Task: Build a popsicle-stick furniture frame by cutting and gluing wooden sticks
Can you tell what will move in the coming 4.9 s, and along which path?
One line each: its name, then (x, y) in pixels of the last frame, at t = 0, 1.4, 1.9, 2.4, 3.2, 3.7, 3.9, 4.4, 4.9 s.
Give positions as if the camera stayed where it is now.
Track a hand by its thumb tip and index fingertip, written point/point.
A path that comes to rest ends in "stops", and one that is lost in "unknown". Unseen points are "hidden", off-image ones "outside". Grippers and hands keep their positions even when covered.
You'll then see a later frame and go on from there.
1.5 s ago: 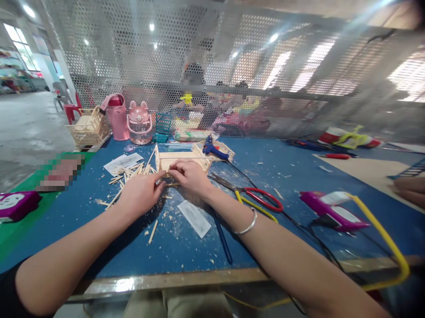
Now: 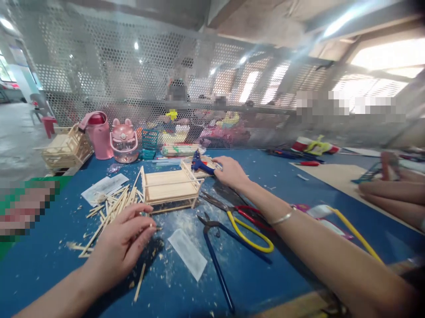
left hand: (148, 226)/(154, 227) (155, 224)/(154, 232) (158, 209)/(158, 216) (171, 226)/(170, 216) (172, 235)/(156, 199) (164, 223)/(150, 198) (164, 223)/(153, 198) (165, 227)/(155, 192) (165, 234)/(163, 201)
right hand: (215, 169)/(209, 162) (196, 174)/(196, 164) (204, 174)/(203, 161) (162, 233)/(155, 220) (164, 238)/(160, 226) (161, 244)/(158, 214) (172, 239)/(163, 215) (176, 235)/(169, 222) (166, 239)/(157, 237)

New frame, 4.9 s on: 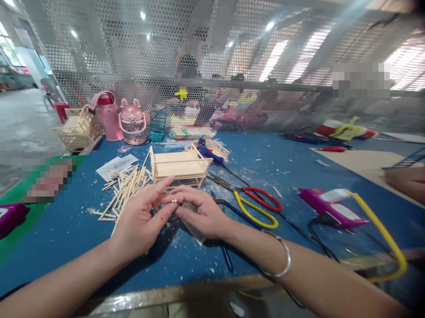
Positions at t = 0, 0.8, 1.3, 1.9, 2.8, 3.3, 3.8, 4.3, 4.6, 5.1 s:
left hand: (174, 204)/(172, 177) (173, 206)/(176, 180) (182, 217)/(185, 185) (182, 217)/(185, 187) (180, 214)/(184, 187) (180, 214)/(184, 187) (181, 205)/(188, 195) (151, 178)/(161, 182) (145, 169)/(143, 170) (151, 177)/(151, 179)
right hand: (175, 209)/(167, 207) (192, 203)/(198, 215) (189, 215)/(197, 221) (189, 218)/(200, 224) (190, 220)/(200, 225) (190, 216)/(199, 221) (180, 196)/(178, 212) (175, 191)/(176, 200) (221, 142)/(216, 144) (204, 154)/(205, 149)

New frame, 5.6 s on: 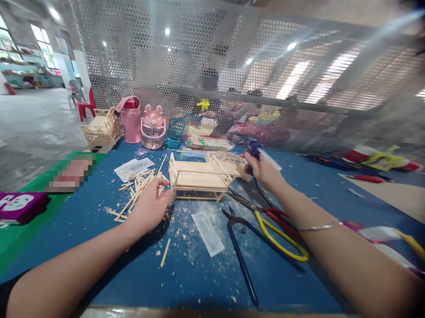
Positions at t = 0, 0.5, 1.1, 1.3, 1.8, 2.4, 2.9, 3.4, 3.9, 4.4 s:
blue hot glue gun: (254, 150) (297, 139) (308, 208) (305, 205) (229, 191) (222, 192) (220, 191) (221, 191) (224, 192) (301, 159)
left hand: (171, 190)/(170, 189) (176, 193)/(169, 192) (176, 195)/(169, 195) (175, 193)/(168, 198) (176, 197)/(171, 195) stops
right hand: (244, 153)/(243, 155) (280, 156)/(297, 137) (286, 222)/(278, 218) (281, 215)/(271, 207) (229, 199)/(228, 208) (222, 203)/(218, 205) (219, 202)/(215, 204) (221, 202)/(215, 201) (224, 202)/(221, 204) (278, 167)/(276, 158)

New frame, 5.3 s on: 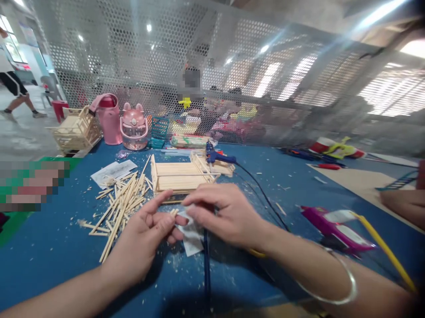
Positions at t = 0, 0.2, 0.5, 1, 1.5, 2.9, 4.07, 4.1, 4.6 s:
short wooden stick: (175, 212) (175, 213) (179, 194) (170, 186) (169, 185) (167, 190) (167, 186) stops
short wooden stick: (172, 212) (172, 214) (169, 216) (138, 188) (137, 186) (137, 186) (166, 214) (166, 213) (180, 185)
left hand: (181, 214)/(170, 191) (181, 214)/(172, 192) (173, 214)/(176, 217) (146, 185)/(147, 191) (151, 191)/(143, 195) (152, 193)/(144, 195) (167, 217)/(159, 180) (168, 218)/(160, 179) (155, 200)/(175, 183)
right hand: (190, 202)/(189, 209) (171, 219)/(171, 221) (178, 197)/(177, 200) (173, 186)/(166, 185) (172, 185)/(167, 188) (168, 185)/(166, 189) (167, 214)/(167, 213) (169, 210)/(169, 210) (181, 188)/(178, 188)

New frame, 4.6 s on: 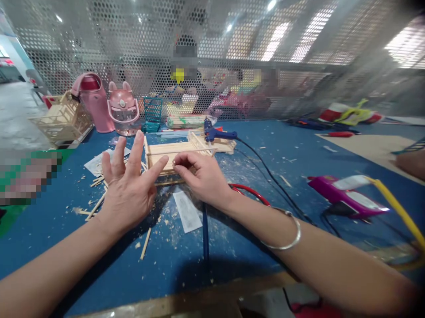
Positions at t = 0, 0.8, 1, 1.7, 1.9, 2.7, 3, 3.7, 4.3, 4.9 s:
short wooden stick: (174, 163) (171, 167) (174, 168) (168, 184) (166, 184) (169, 187) (166, 193) (175, 166) (163, 165) (162, 167)
left hand: (150, 182)/(168, 161) (147, 181)/(160, 159) (148, 181)/(159, 159) (165, 186)/(172, 192) (165, 184)/(170, 186) (166, 186)/(170, 195) (164, 192)/(170, 191) (154, 177)/(138, 146) (150, 170)/(152, 150) (150, 169)/(154, 156)
right hand: (176, 167)/(172, 167) (172, 166)/(172, 168) (176, 167)/(174, 168) (164, 187)/(164, 188) (165, 190)/(162, 186) (168, 191)/(166, 185) (165, 199)/(169, 202) (175, 169)/(175, 170) (165, 162)/(161, 166) (163, 165)/(160, 168)

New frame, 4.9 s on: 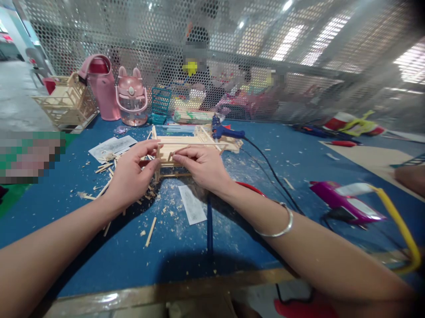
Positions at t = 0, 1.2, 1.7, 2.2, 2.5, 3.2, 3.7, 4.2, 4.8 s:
long wooden stick: (151, 231) (151, 231) (151, 231) (151, 231) (151, 231) (151, 231) (151, 231) (147, 226) (176, 174)
yellow-handled scissors: (251, 207) (251, 207) (251, 207) (251, 207) (251, 207) (261, 195) (285, 195) stops
left hand: (159, 159)/(165, 146) (160, 159)/(166, 147) (160, 159)/(165, 149) (160, 163)/(157, 144) (159, 167)/(153, 159) (165, 164)/(162, 150) (122, 149)/(120, 145) (131, 146)/(132, 142) (172, 177)/(168, 182)
right hand: (173, 156)/(169, 159) (188, 161)/(173, 151) (188, 163)/(169, 152) (203, 156)/(185, 153) (240, 166)/(226, 161) (255, 201)/(249, 185) (219, 210)/(209, 204) (155, 220)/(156, 222) (182, 172)/(182, 176)

